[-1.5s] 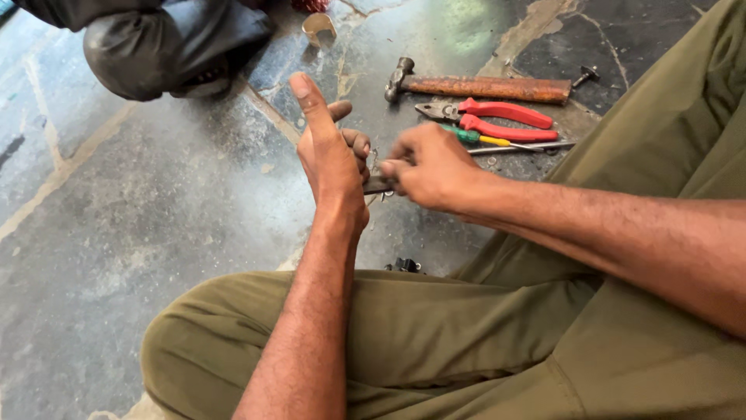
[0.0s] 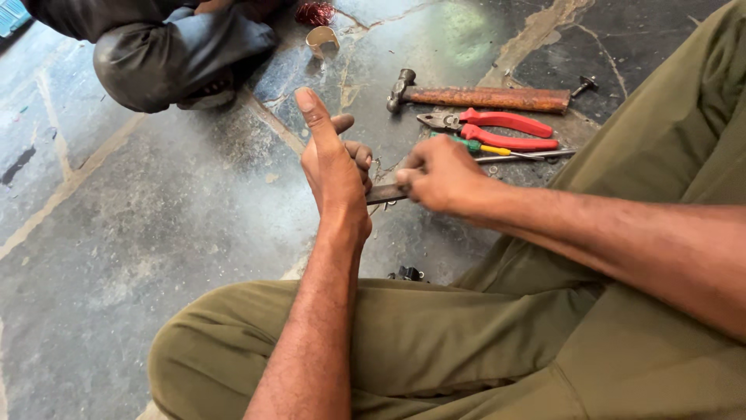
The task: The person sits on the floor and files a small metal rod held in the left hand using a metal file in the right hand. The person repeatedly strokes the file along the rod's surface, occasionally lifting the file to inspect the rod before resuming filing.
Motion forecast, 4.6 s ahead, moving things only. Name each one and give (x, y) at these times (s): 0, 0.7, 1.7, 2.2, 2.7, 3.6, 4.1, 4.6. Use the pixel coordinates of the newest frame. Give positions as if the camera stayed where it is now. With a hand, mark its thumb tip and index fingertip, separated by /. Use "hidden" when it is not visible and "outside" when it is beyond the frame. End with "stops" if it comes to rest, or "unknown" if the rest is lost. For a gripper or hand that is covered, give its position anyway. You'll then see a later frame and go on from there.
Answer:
left hand: (297, 90)/(352, 120) (295, 89)/(352, 117) (291, 91)/(349, 120) (296, 91)/(353, 121) (291, 93)/(351, 120) (273, 101)/(348, 119) (274, 95)/(346, 115) (275, 94)/(347, 115)
right hand: (397, 176)/(405, 183) (403, 170)/(414, 174) (390, 178)/(398, 177) (396, 179)/(403, 178) (391, 180)/(400, 178) (448, 26)/(461, 43) outside/(530, 16) outside/(514, 25)

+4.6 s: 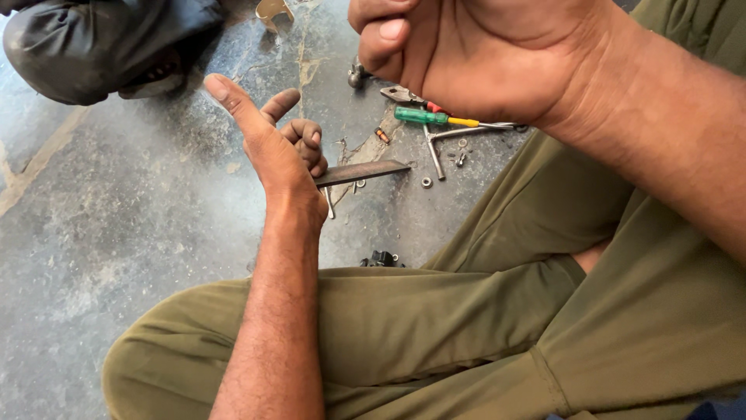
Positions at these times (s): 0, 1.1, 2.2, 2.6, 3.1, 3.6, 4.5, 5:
flat metal file: (361, 171) (353, 178) (352, 176) (346, 176) (345, 180) (334, 180) (343, 179) (358, 180)
small metal rod piece: hidden (355, 166) (371, 162) hidden hidden hidden hidden hidden
left hand: (204, 78)/(302, 97) (203, 82)/(300, 98) (215, 77)/(305, 98) (212, 77)/(304, 100) (218, 76)/(304, 100) stops
right hand: outside (348, 155)/(361, 158) (365, 156)/(377, 156) (361, 159)/(373, 158) (357, 166)/(371, 162) (360, 168)/(371, 165) (370, 163)/(383, 158) (376, 165)/(388, 164)

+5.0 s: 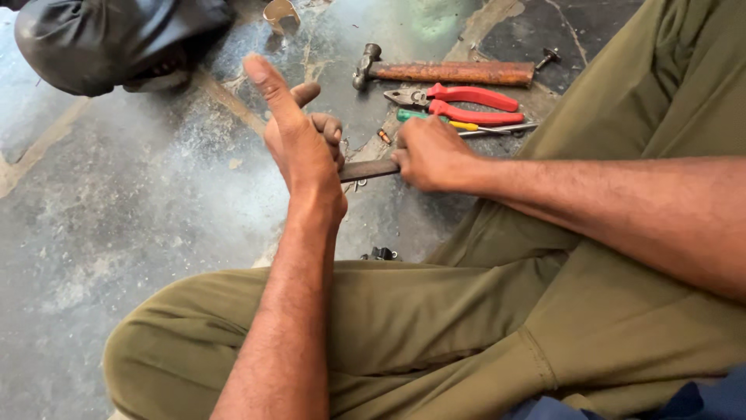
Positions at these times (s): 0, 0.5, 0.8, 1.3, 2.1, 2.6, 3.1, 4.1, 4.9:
flat metal file: (369, 170) (344, 174) (359, 168) (348, 175) (347, 175) (361, 170) (365, 172) (342, 176) (344, 175)
left hand: (244, 62)/(319, 91) (234, 62)/(317, 89) (233, 65)/(316, 92) (230, 68)/(318, 91) (234, 70)/(316, 93) (236, 70)/(317, 95) (238, 69)/(320, 95) (232, 68)/(315, 92) (232, 70)/(315, 93)
right hand: (385, 157)/(395, 157) (360, 158)/(375, 156) (367, 156)/(381, 149) (367, 160)/(380, 153) (370, 161)/(382, 155) (374, 159)/(387, 151) (379, 157)/(393, 150) (356, 161)/(371, 158) (363, 160)/(373, 158)

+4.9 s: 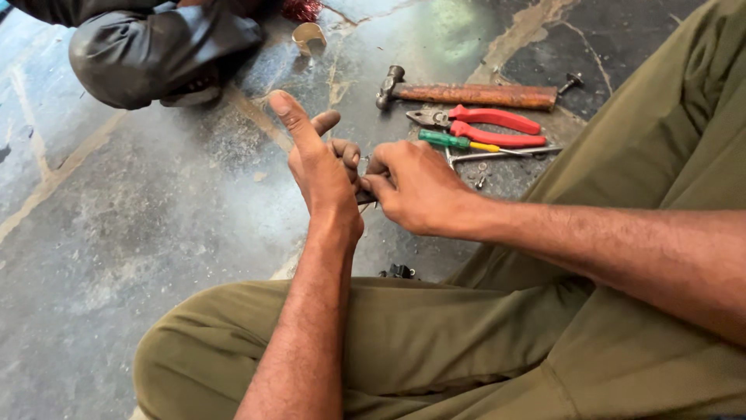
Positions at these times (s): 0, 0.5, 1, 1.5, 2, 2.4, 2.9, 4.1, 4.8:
flat metal file: (365, 197) (368, 198) (376, 195) (382, 196) (377, 198) (379, 196) (376, 194) (388, 186) (389, 186)
right hand: (383, 183)/(392, 182) (383, 184)/(394, 182) (386, 181)/(402, 179) (393, 179)/(406, 175) (395, 183)/(406, 182) (393, 182)/(408, 180) (392, 183)/(408, 179) outside/(515, 23) outside/(500, 17)

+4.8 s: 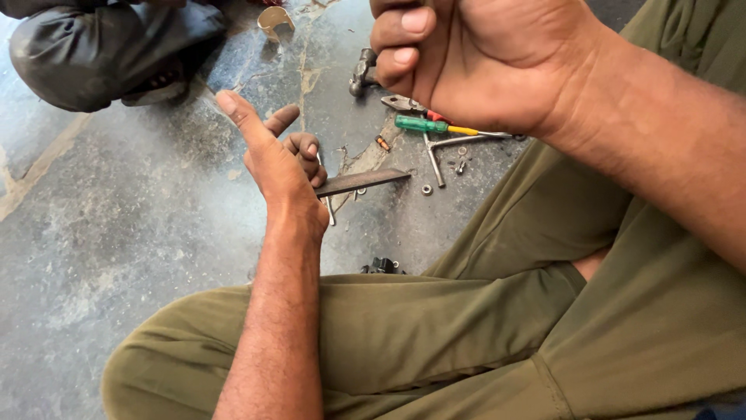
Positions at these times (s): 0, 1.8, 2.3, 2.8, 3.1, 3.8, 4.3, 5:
flat metal file: (361, 181) (359, 184) (359, 184) (340, 190) stops

